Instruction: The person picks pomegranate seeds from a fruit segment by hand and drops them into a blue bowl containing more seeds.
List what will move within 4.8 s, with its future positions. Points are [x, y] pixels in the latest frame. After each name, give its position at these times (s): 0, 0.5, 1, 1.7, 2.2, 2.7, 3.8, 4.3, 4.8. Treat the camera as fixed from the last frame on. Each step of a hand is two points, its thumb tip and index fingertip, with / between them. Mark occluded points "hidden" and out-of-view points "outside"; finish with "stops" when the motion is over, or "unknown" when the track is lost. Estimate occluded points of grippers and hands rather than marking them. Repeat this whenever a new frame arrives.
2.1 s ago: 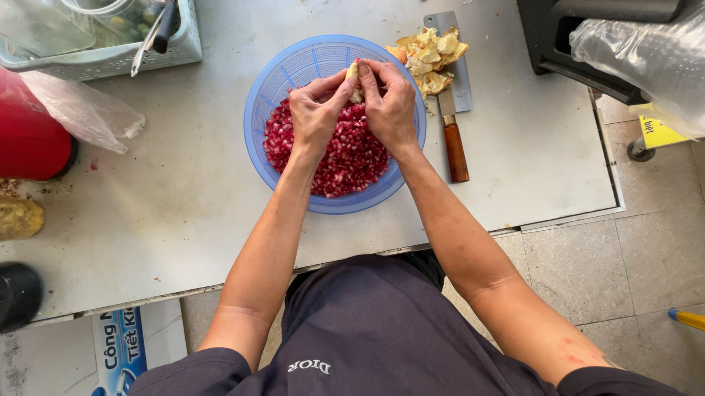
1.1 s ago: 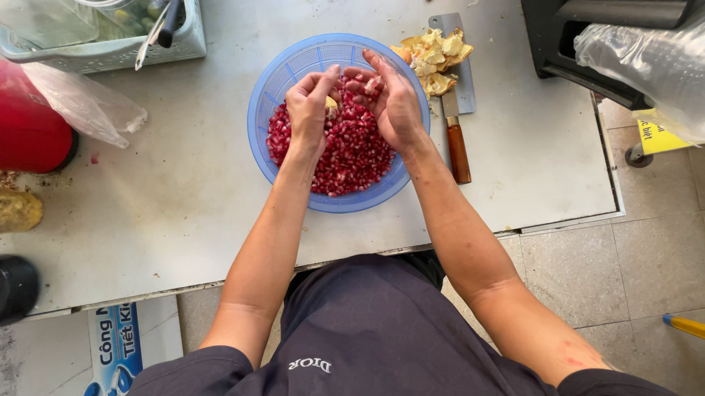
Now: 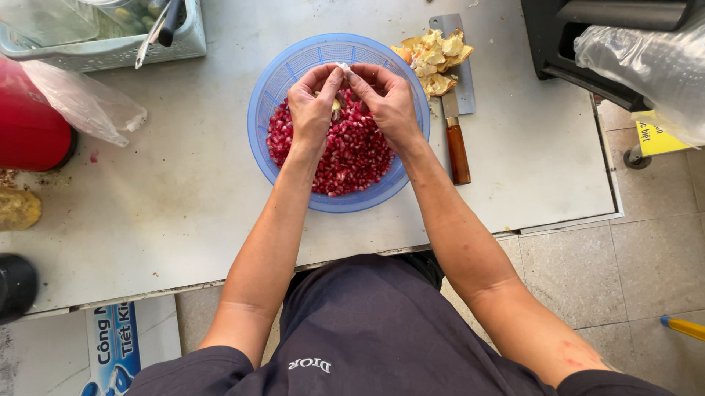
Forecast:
pale yellow pomegranate rind piece: [336, 107] [336, 107] [338, 104] [393, 81] hidden hidden [350, 105] hidden hidden
thin white membrane scrap: [344, 68] [342, 67] [349, 65] [442, 29] hidden hidden hidden hidden hidden
left hand: [338, 71]/[341, 67] [337, 70]/[339, 66] [341, 71]/[345, 65] [408, 39]/[411, 25] [379, 130]/[380, 123] [376, 120]/[377, 116] [362, 65]/[373, 61] [440, 7]/[456, 35] [451, 18]/[449, 8]
right hand: [353, 78]/[348, 69] [348, 82]/[356, 69] [357, 71]/[351, 60] [438, 35]/[444, 31] [439, 62]/[443, 47] [412, 69]/[409, 62] [422, 56]/[419, 61] [451, 55]/[455, 44] [474, 52]/[476, 48]

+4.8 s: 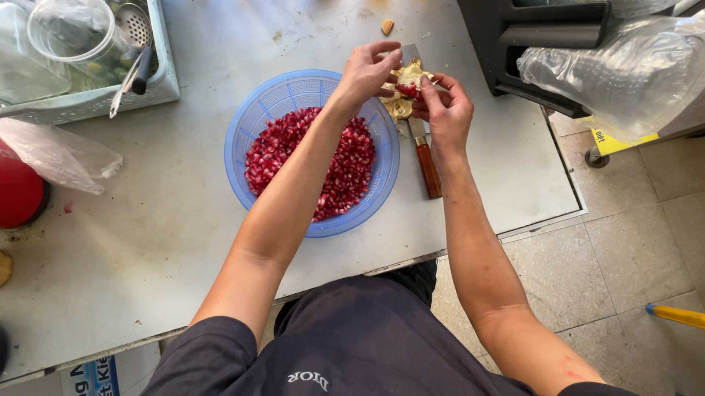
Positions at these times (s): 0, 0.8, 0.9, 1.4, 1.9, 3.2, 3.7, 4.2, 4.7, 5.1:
pomegranate segment with red seeds: [410, 81] [310, 99] [312, 100] [320, 101] [315, 98] [314, 104] [315, 105] [314, 106] [320, 109] [324, 105]
left hand: [400, 52]/[399, 42] [305, 107]/[302, 90] [307, 110]/[302, 92] [315, 112]/[312, 95] [307, 107]/[306, 90] [299, 101]/[309, 86] [302, 102]/[309, 83] [317, 115]/[312, 85] [318, 115]/[319, 99] [314, 113]/[316, 93]
right hand: [424, 80]/[426, 76] [328, 95]/[326, 96] [332, 93]/[329, 97] [339, 92]/[332, 99] [343, 95]/[331, 104] [331, 99]/[322, 106] [331, 98]/[324, 104] [326, 101]/[323, 105] stops

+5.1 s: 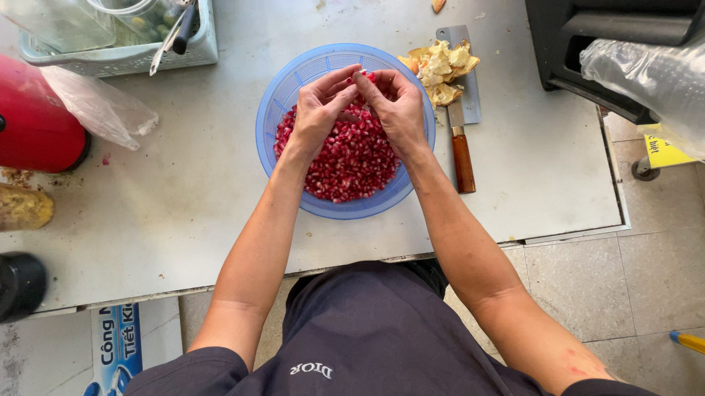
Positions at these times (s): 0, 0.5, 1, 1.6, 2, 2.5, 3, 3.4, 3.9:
pomegranate segment with red seeds: [365, 79] [355, 76] [360, 82] [349, 84] [351, 76] stops
left hand: [354, 87]/[358, 65] [349, 81]/[352, 58] [356, 85]/[361, 67] [350, 89]/[341, 69] [346, 80]/[347, 63] [346, 81]/[354, 69] [341, 77]/[349, 66] [349, 86]/[357, 74] [342, 81]/[347, 65]
right hand: [368, 77]/[365, 82] [369, 76]/[364, 76] [370, 74]/[366, 74] [362, 82]/[361, 68] [361, 78]/[359, 68] [364, 76]/[357, 69] [383, 68]/[360, 69] [367, 75]/[362, 75] [374, 71]/[364, 66]

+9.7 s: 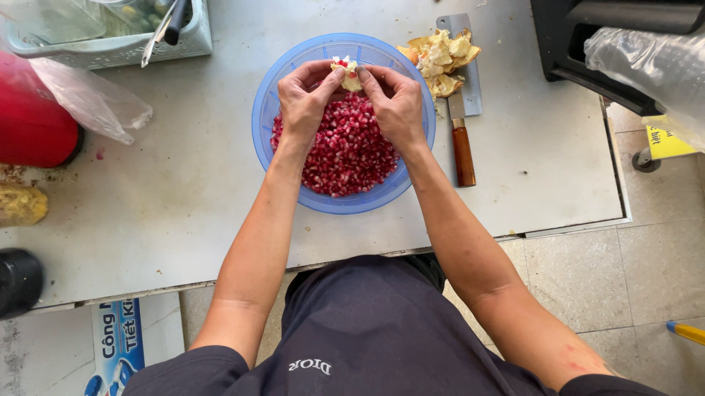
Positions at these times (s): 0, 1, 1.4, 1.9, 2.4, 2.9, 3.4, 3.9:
pomegranate segment with red seeds: [347, 74] [346, 76] [343, 70] [340, 73] [337, 71] [335, 72] [329, 74] [349, 74]
right hand: [361, 74]/[357, 68] [361, 81]/[356, 67] [360, 83]/[358, 65] [358, 85]/[355, 68] [359, 83]/[352, 74] [355, 82]/[351, 78] [419, 44]/[415, 41] [424, 45]/[426, 29]

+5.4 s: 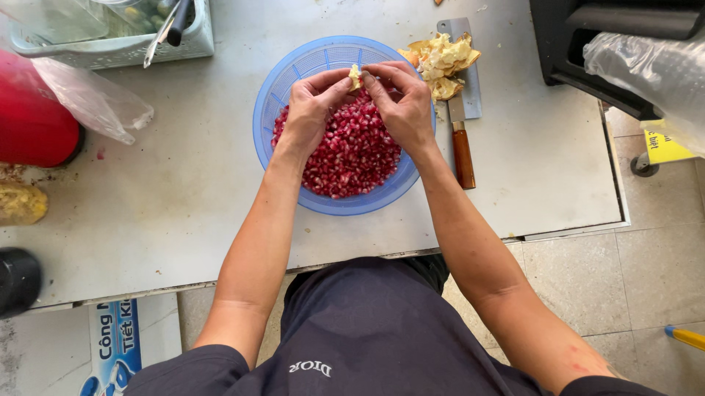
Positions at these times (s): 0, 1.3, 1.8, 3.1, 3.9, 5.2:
left hand: [347, 79]/[355, 71] [346, 76]/[351, 61] [348, 78]/[348, 59] [347, 75]/[349, 69] [343, 72]/[345, 63] [338, 70]/[341, 67]
right hand: [369, 78]/[367, 67] [367, 76]/[362, 63] [368, 80]/[365, 63] [370, 72]/[363, 64] [369, 80]/[365, 72] [352, 86]/[352, 74]

